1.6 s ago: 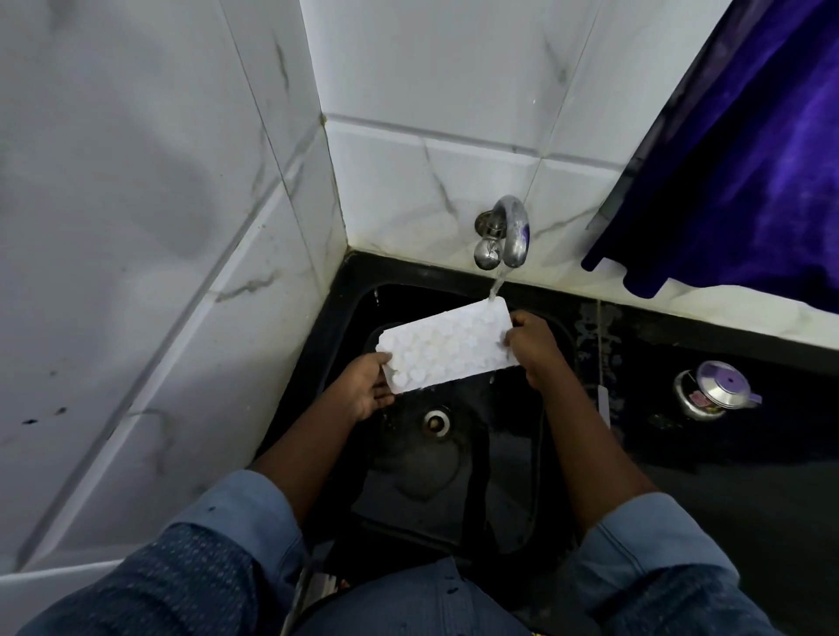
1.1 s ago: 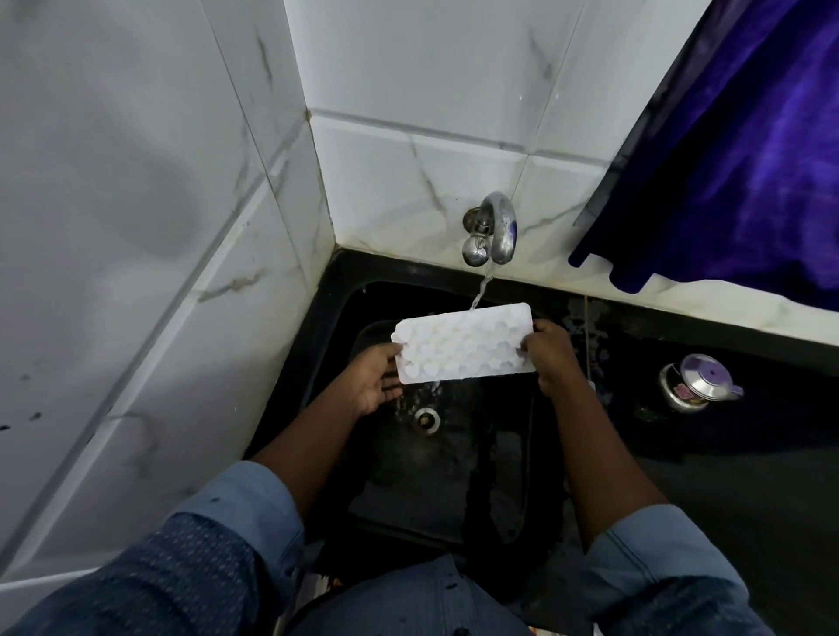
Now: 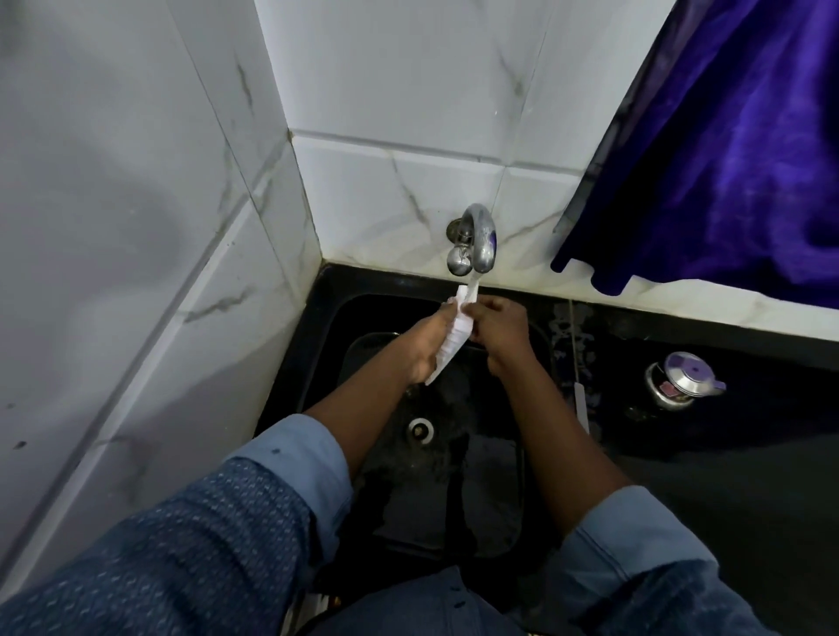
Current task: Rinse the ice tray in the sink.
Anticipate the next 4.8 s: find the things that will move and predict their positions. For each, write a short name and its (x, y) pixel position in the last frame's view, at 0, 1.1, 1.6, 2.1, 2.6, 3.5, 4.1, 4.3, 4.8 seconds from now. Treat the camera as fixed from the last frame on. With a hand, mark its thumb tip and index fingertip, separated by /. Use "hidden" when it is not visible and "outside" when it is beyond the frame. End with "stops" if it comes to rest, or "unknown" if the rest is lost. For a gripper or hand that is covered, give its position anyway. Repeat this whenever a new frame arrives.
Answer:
white plastic ice tray: (454, 334) (445, 325) (427, 346) (431, 356) (394, 367) (454, 320) (475, 308) (470, 312) (468, 333)
left hand: (455, 302)/(473, 322) (385, 278)/(442, 298) (380, 295)/(426, 314) (370, 310)/(425, 323) (318, 331)/(383, 343) (363, 307)/(379, 296) (355, 313)/(364, 269) (351, 322)/(354, 275) (371, 332)/(388, 309)
right hand: (463, 311)/(461, 304) (467, 333)/(477, 307) (428, 344)/(439, 314) (475, 277)/(473, 281) (467, 258)/(457, 261) (538, 319)/(531, 307) (575, 329)/(592, 323) (578, 346)/(596, 340) (566, 339)/(573, 328)

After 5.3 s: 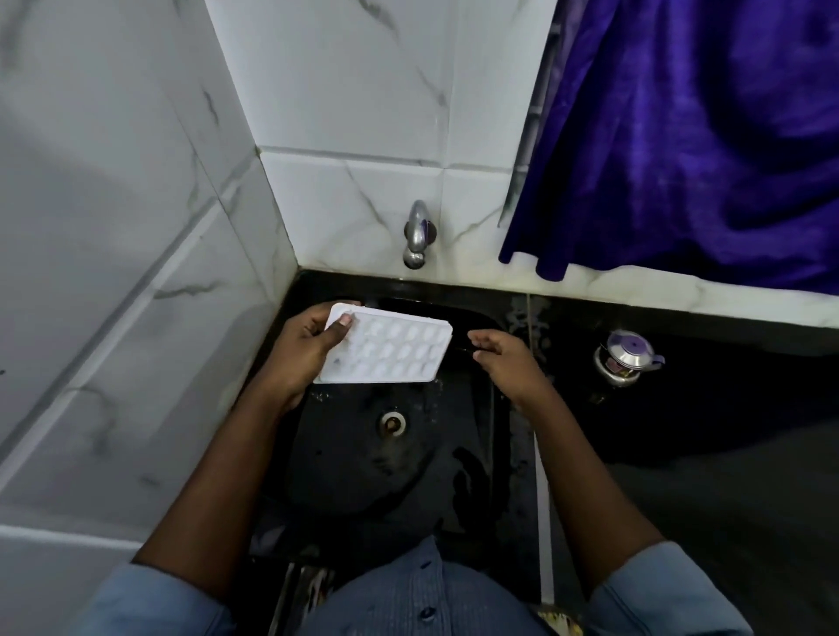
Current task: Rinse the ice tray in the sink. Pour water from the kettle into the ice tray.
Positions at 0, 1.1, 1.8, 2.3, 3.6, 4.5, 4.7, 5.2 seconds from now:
white plastic ice tray: (385, 348) (415, 359) (442, 368) (375, 361) (374, 407) (366, 400) stops
small steel kettle with lid: (625, 357) (626, 357) (622, 355) (596, 353) (498, 326) (493, 318) (487, 318) (470, 317)
left hand: (349, 315)/(362, 306) (387, 333)/(383, 323) (415, 341)/(415, 339) (383, 370)/(371, 337) (275, 370)/(312, 363) (266, 364)/(304, 355) (266, 361)/(319, 362) (272, 364)/(324, 365)
right hand: (477, 355)/(469, 334) (655, 334)/(647, 335) (653, 340)/(644, 358) (628, 340)/(612, 352) (513, 285)/(515, 307) (505, 272)/(509, 296) (501, 271)/(503, 292) (471, 262)/(478, 293)

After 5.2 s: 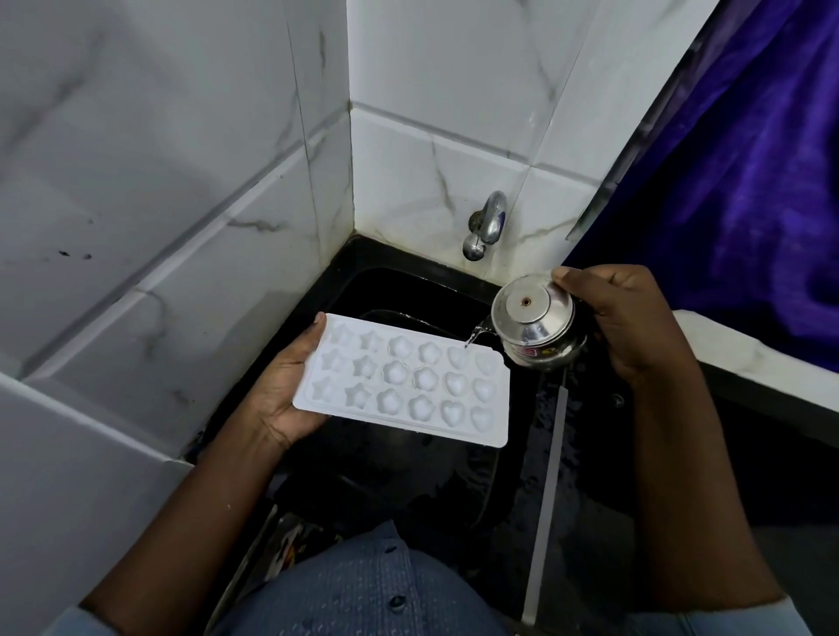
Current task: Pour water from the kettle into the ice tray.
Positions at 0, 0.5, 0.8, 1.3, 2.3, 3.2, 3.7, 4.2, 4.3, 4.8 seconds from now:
white plastic ice tray: (408, 379) (404, 379) (408, 381) (413, 383) (425, 388) (428, 394) (434, 401) (432, 407) (433, 406) (440, 408)
small steel kettle with lid: (536, 320) (532, 317) (529, 310) (516, 314) (508, 314) (497, 313) (475, 313) (472, 312) (471, 312) (449, 310)
left hand: (327, 316)/(375, 330) (320, 315)/(368, 329) (325, 315)/(375, 330) (330, 314)/(381, 331) (344, 317)/(394, 334) (347, 321)/(398, 338) (352, 324)/(399, 343) (351, 330)/(398, 349) (351, 328)/(397, 348) (355, 327)/(405, 348)
right hand: (556, 265)/(552, 299) (553, 263)/(548, 292) (556, 264)/(554, 289) (531, 257)/(532, 295) (531, 254)/(528, 290) (522, 253)/(517, 284) (490, 246)/(505, 291) (487, 244)/(504, 292) (490, 246)/(499, 292) (469, 251)/(473, 288)

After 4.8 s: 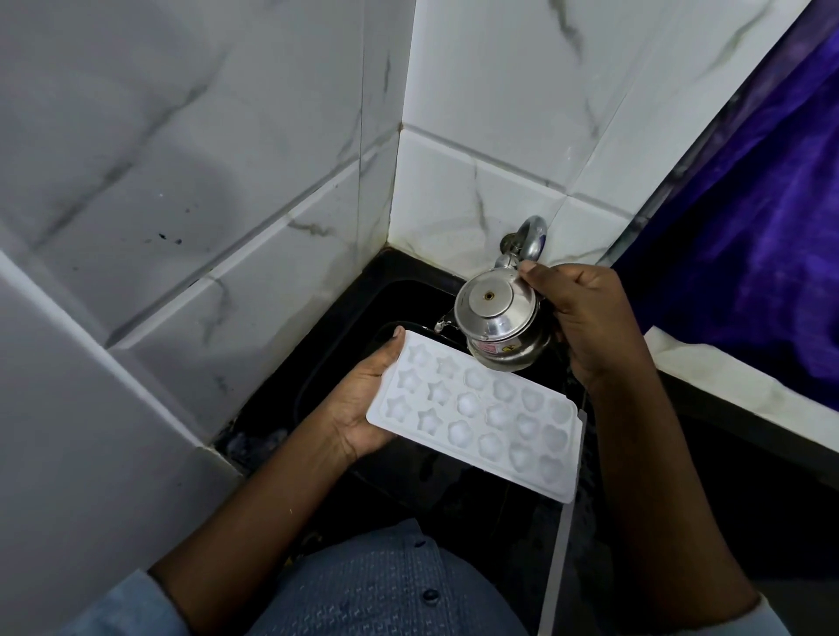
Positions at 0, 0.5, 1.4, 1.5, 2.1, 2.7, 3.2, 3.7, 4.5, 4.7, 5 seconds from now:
white plastic ice tray: (480, 413) (476, 409) (472, 402) (473, 404) (470, 400) (469, 397) (466, 396) (460, 393) (461, 391) (458, 388) (452, 382)
small steel kettle with lid: (502, 319) (497, 315) (488, 327) (489, 330) (498, 327) (510, 337) (508, 337) (533, 342) (537, 345) (546, 336) (555, 349)
left hand: (406, 329)/(447, 354) (401, 329)/(446, 352) (398, 323)/(445, 346) (398, 324)/(447, 349) (394, 323)/(440, 345) (393, 322)/(435, 346) (391, 320)/(435, 342) (384, 319)/(427, 341) (387, 318)/(431, 339) (384, 318)/(428, 338) (375, 314)/(420, 334)
right hand: (525, 265)/(528, 300) (510, 256)/(530, 304) (507, 270)/(532, 322) (504, 269)/(528, 321) (521, 269)/(518, 310) (526, 281)/(561, 335) (531, 279)/(552, 332) (556, 284)/(579, 338) (561, 289)/(571, 339) (580, 282)/(569, 313) (578, 292)/(598, 348)

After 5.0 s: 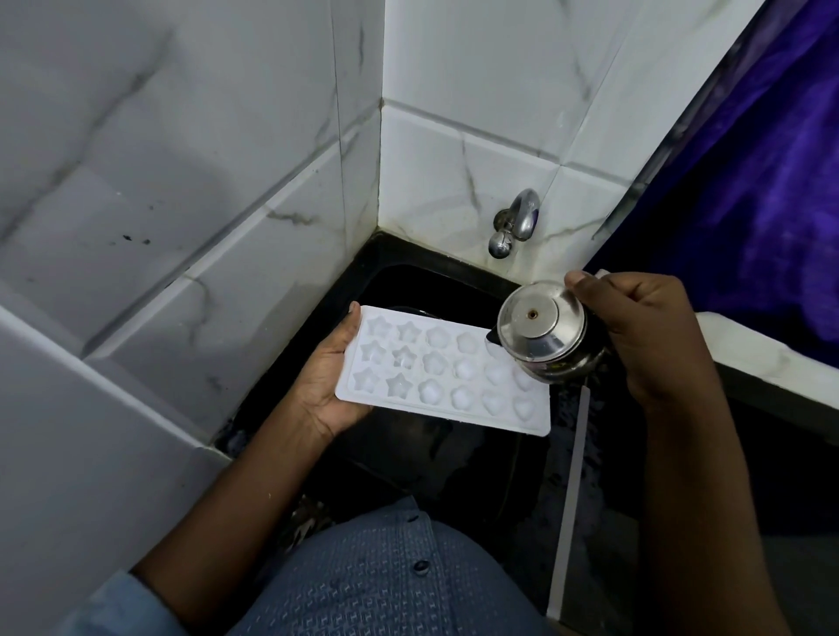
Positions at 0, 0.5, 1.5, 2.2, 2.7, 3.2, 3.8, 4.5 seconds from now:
white plastic ice tray: (447, 368) (443, 370) (431, 361) (427, 365) (415, 357) (416, 355) (416, 356) (408, 352)
small steel kettle with lid: (549, 330) (548, 334) (559, 335) (554, 338) (576, 336) (565, 342) (563, 340) (555, 356)
left hand: (362, 304)/(411, 321) (359, 306)/(410, 322) (344, 303)/(399, 317) (339, 307)/(396, 323) (329, 304)/(385, 319) (329, 303)/(385, 317) (329, 305)/(387, 319) (324, 301)/(377, 314)
right hand: (571, 269)/(595, 326) (567, 276)/(605, 333) (578, 279)/(616, 334) (574, 282)/(606, 337) (609, 283)/(628, 336) (581, 289)/(613, 341) (581, 290)/(618, 341) (568, 306)/(610, 355)

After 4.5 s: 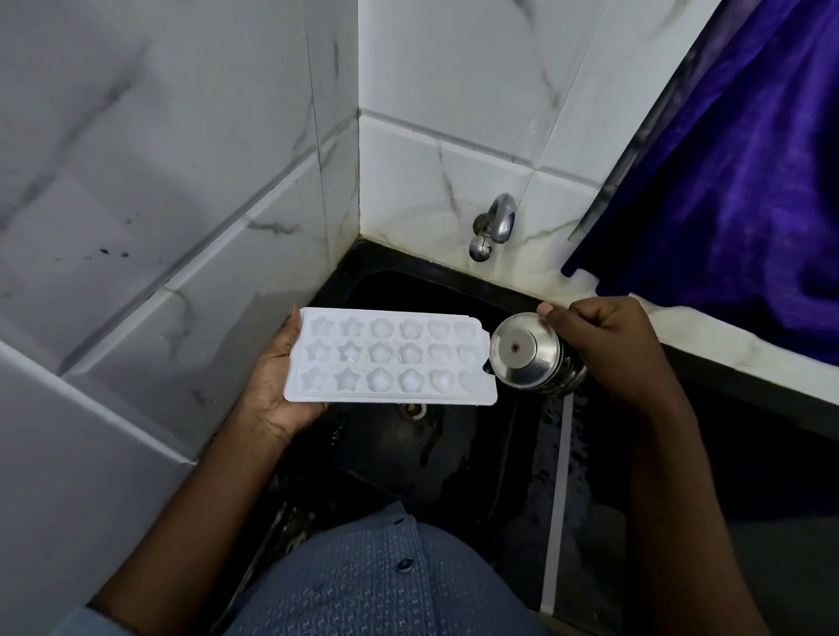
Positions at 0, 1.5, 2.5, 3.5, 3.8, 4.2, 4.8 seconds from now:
white plastic ice tray: (393, 355) (395, 358) (406, 359) (408, 356) (407, 355) (410, 356) (421, 360)
small steel kettle with lid: (535, 353) (520, 334) (502, 323) (467, 312) (465, 307) (461, 309) (436, 308)
left hand: (307, 308)/(361, 320) (307, 311)/(362, 321) (316, 309)/(374, 319) (320, 307)/(374, 316) (318, 306)/(368, 314) (320, 306)/(369, 319) (332, 307)/(388, 317)
right hand: (545, 304)/(587, 350) (536, 278)/(574, 330) (518, 265)/(563, 317) (479, 251)/(529, 302) (478, 246)/(530, 295) (475, 246)/(526, 296) (445, 250)/(500, 292)

